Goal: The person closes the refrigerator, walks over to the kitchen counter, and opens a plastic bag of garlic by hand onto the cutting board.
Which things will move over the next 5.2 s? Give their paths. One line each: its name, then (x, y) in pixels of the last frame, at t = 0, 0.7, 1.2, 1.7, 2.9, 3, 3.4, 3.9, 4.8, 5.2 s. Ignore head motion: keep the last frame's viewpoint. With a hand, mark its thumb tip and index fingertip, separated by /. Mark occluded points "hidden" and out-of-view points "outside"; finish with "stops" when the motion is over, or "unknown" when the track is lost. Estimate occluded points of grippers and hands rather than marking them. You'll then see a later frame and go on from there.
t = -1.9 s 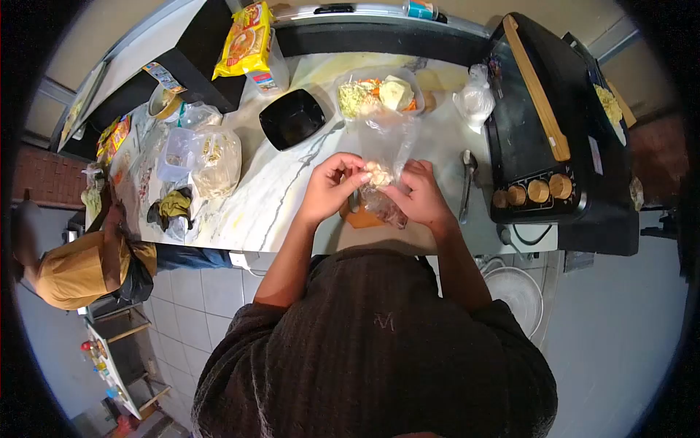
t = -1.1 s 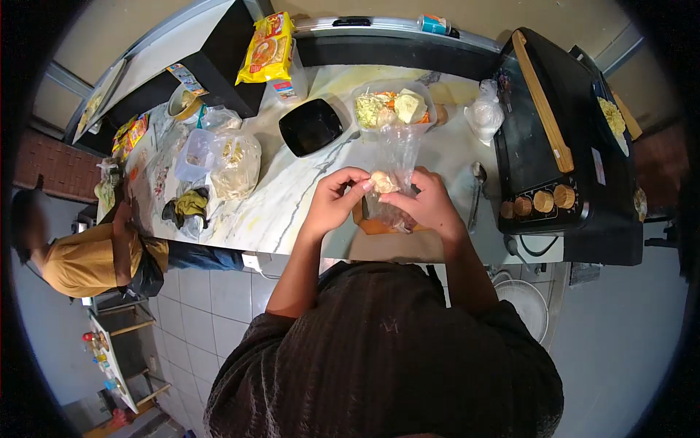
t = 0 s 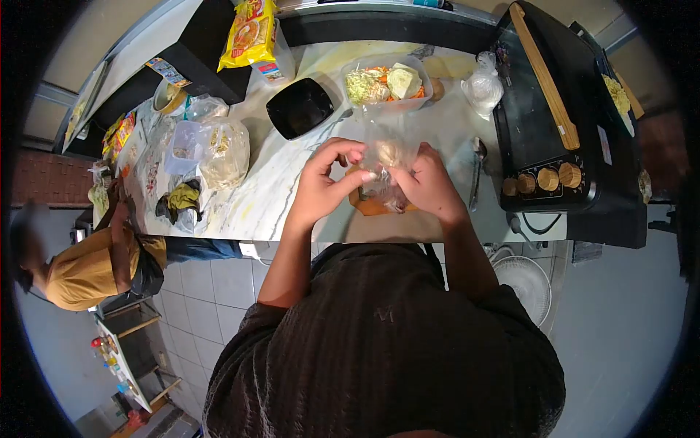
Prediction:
clear plastic bag of shallots and garlic: (386, 162) (386, 159) (387, 173) (431, 152) (286, 135) (286, 138) (292, 146) stops
garlic bulb: (388, 154) (376, 135) (378, 132) (380, 129) (368, 127) (363, 125) (358, 144) (400, 158) (414, 161) (423, 161)
garlic clove: hidden hidden hidden hidden hidden hidden hidden hidden (396, 155) (402, 169)
left hand: (365, 167)/(364, 155) (362, 147)/(354, 115) (361, 161)/(365, 166) (361, 150)/(360, 151) (295, 154)/(276, 145) (288, 156)/(260, 147) (334, 156)/(331, 142) (390, 171)/(393, 155) (396, 156)/(400, 154) (389, 163)/(388, 162)
right hand: (391, 172)/(388, 164) (387, 158)/(389, 151) (396, 172)/(393, 164) (436, 149)/(429, 146) (364, 135)/(372, 119) (356, 137)/(364, 120) (362, 149)/(366, 137) (402, 162)/(405, 148) (416, 163)/(410, 150) (425, 163)/(415, 148)

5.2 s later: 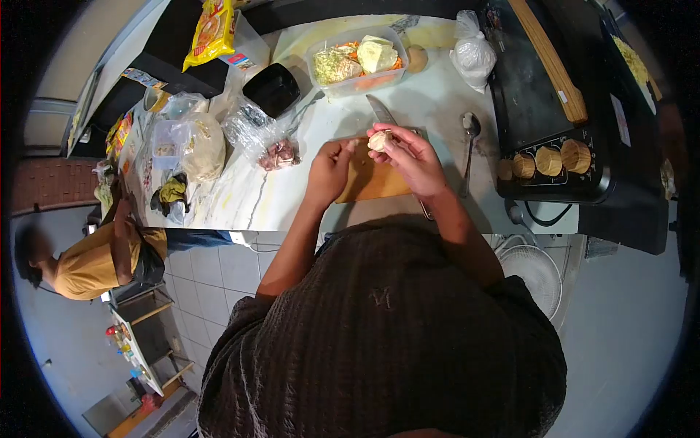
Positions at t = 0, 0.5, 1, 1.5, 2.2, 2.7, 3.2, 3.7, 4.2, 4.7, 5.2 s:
garlic bulb: (380, 141) (389, 146) (382, 151) (382, 149) (380, 146) (381, 144) (383, 136) (371, 145) (401, 151) (396, 160) (396, 169)
garlic clove: (361, 154) (372, 172) stops
garlic clove: hidden hidden hidden hidden hidden hidden hidden hidden (338, 138) (370, 154) (369, 154)
left hand: (352, 146)/(354, 144) (364, 154)/(363, 140) (372, 165)/(371, 142) (367, 156)/(370, 139) (369, 151)/(371, 140) (369, 145)/(373, 137) (361, 133)/(369, 130) (343, 137)/(360, 138) (325, 138)/(341, 138) (363, 152)/(369, 149) (364, 170)/(366, 167)
right hand: (386, 144)/(375, 127) (386, 158)/(387, 131) (380, 167)/(385, 142) (377, 166)/(381, 137) (376, 157)/(379, 138) (378, 155)/(381, 137) (386, 149)/(386, 131) (390, 149)/(374, 135) (409, 145)/(396, 134) (369, 161)/(367, 160) (367, 179)/(374, 173)

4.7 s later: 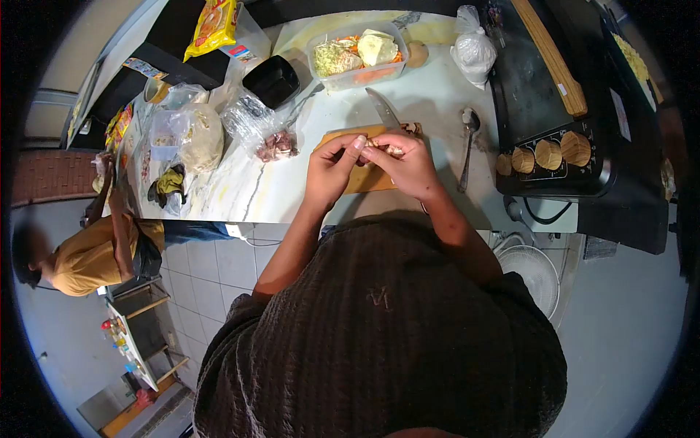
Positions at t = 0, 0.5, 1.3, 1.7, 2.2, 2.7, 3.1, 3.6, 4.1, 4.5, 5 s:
left hand: (361, 142)/(367, 140) (361, 160)/(363, 157) (357, 140)/(357, 134) (365, 148)/(363, 149) (353, 151)/(345, 147) (364, 150)/(365, 139) (369, 152)/(370, 140) (359, 152)/(354, 136) (233, 92)/(225, 89) (226, 77)/(221, 69) (231, 81)/(229, 66)
right hand: (366, 151)/(365, 150) (364, 169)/(372, 164) (383, 134)/(374, 136) (390, 137)/(389, 139) (390, 139)/(388, 138) (401, 135)/(385, 135) (392, 145)/(375, 136) (391, 137)/(380, 137) (403, 132)/(392, 129) (406, 130)/(403, 127) (399, 131)/(396, 125)

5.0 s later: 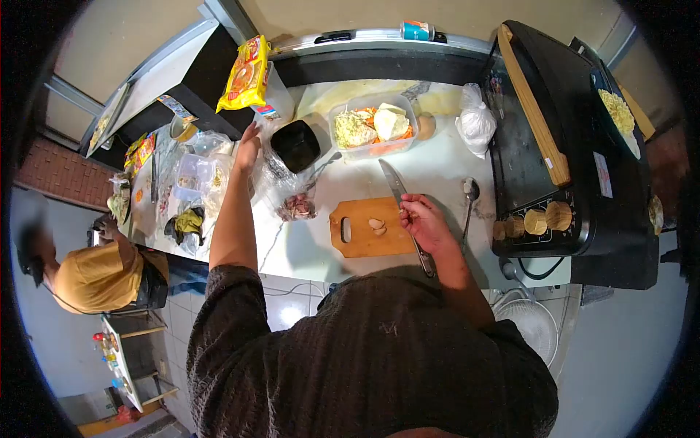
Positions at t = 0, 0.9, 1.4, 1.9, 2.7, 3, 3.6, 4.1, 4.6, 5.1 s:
clear plastic bag of shallots and garlic: (280, 181) (290, 162) (335, 172) (337, 187) (335, 201) (344, 204) (351, 190) (345, 189) (338, 196) (344, 200)
garlic bulb: (408, 216) (408, 202) (380, 142) (380, 179) (380, 216) (381, 219) (386, 219) (386, 219) (386, 219) hidden
left hand: (257, 138)/(256, 122) (277, 155)/(280, 148) (334, 201)/(342, 185) (337, 187)/(316, 176) (321, 193)/(324, 189) (332, 196)/(335, 192) (343, 199)/(337, 199) (332, 196)/(323, 184) (324, 197)/(318, 181) (320, 204)/(315, 194)
right hand: (407, 203)/(405, 198) (402, 190)/(389, 182) (348, 148)/(351, 142) (356, 175)/(349, 174) (383, 214)/(378, 199) (386, 212)/(384, 195) (377, 172)/(368, 172) (361, 172)/(359, 161) (355, 189)/(349, 177) (351, 196)/(352, 172)

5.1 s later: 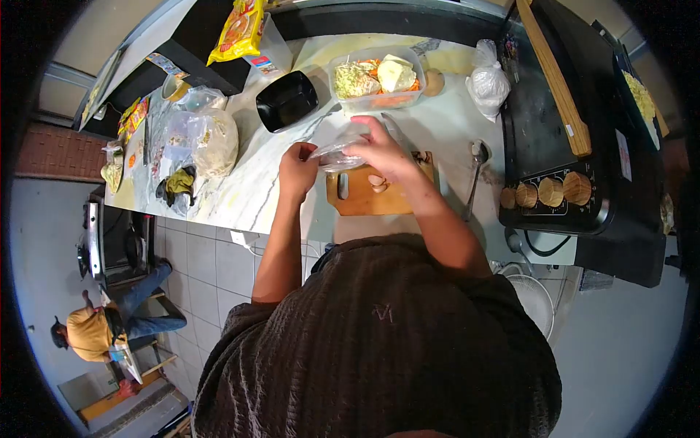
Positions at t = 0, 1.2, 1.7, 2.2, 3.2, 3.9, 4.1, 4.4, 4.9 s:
clear plastic bag of shallots and garlic: (341, 152) (335, 165) (340, 162) (342, 160) (345, 160) (343, 159) (342, 158) (341, 157) (352, 156)
left hand: (316, 157)/(310, 147) (321, 165)/(316, 156) (330, 168)/(334, 149) (330, 157)/(331, 151) (324, 161)/(327, 150) (328, 159)/(330, 147) stops
right hand: (350, 149)/(351, 124) (342, 171)/(338, 156) (352, 161)/(346, 152) (354, 155)/(349, 150) (354, 161)/(355, 152) (358, 154)/(350, 149) (356, 153)/(348, 147) (352, 153)/(348, 146) (360, 150)/(355, 148)

